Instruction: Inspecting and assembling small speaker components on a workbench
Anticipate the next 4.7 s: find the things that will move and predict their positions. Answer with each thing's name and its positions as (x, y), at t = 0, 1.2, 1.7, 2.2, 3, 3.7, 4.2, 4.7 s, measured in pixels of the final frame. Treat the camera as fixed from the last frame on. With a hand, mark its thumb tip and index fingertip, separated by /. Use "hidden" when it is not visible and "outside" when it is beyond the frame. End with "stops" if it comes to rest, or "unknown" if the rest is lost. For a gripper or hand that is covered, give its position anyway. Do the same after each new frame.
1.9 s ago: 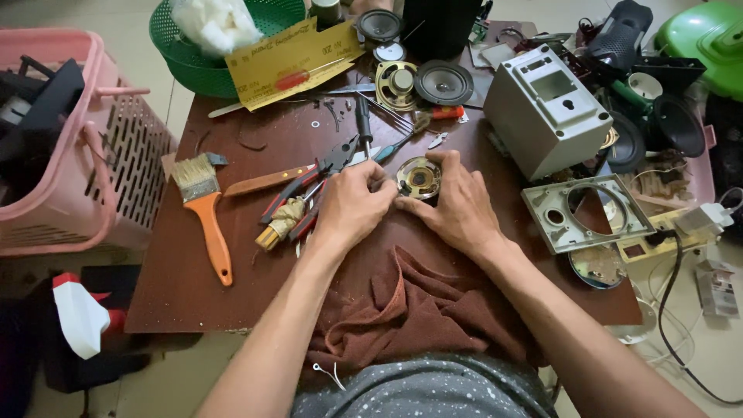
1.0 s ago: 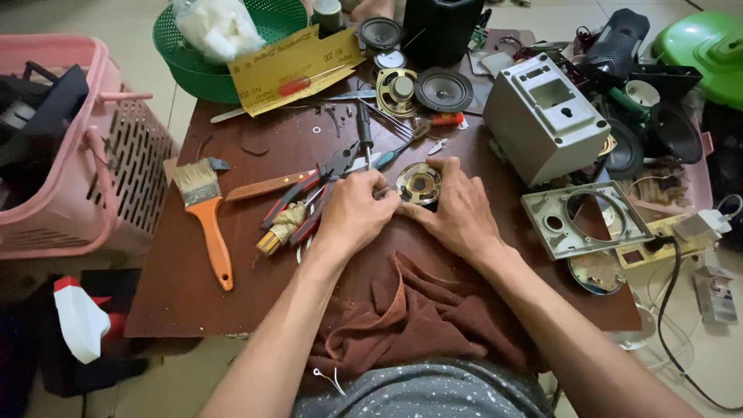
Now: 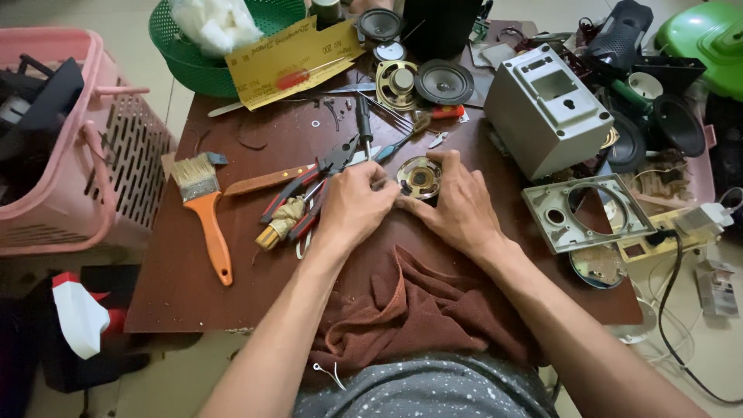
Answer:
right hand: (402, 202)/(432, 156) (406, 206)/(433, 159) (403, 203)/(432, 157) (402, 200)/(433, 156) (403, 201)/(433, 155) (401, 203)/(432, 156) (403, 201)/(434, 155) (399, 199)/(429, 139)

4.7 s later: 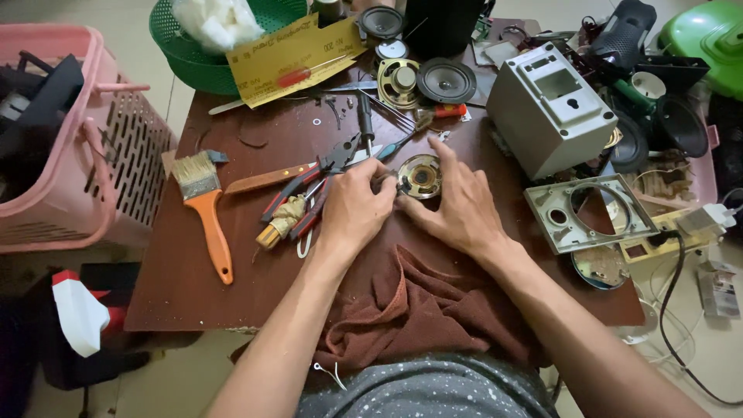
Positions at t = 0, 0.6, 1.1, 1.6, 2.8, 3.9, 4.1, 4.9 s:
right hand: (401, 200)/(431, 139) (403, 196)/(432, 154) stops

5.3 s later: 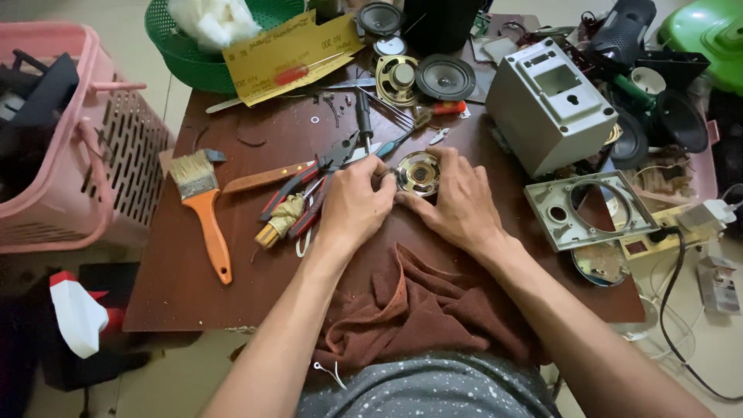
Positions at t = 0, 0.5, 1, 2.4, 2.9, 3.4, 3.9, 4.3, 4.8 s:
right hand: (402, 197)/(432, 151) (402, 197)/(432, 151) (404, 199)/(433, 151) (408, 186)/(407, 169) (402, 188)/(406, 171) (421, 176)/(418, 174) (409, 183)/(410, 178) (407, 178)/(413, 175) (371, 161)/(352, 112)

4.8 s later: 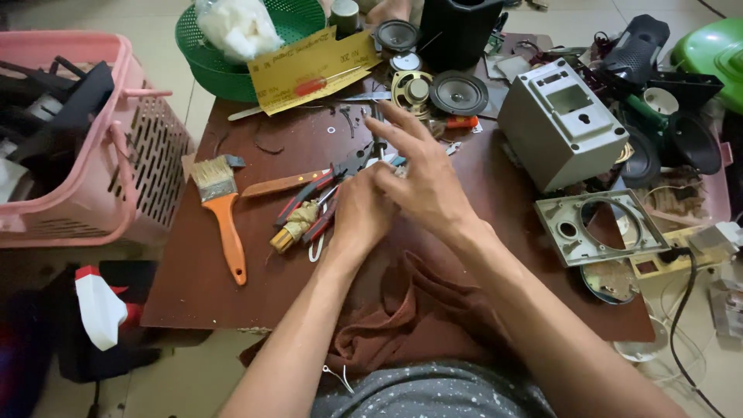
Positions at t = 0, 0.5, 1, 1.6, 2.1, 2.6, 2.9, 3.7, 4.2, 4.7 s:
right hand: (382, 169)/(365, 122) (439, 196)/(446, 154) (411, 210)/(429, 158) (412, 210)/(425, 154) (413, 208)/(424, 154) (414, 211)/(424, 156) (416, 210)/(426, 158) (415, 208)/(425, 159) stops

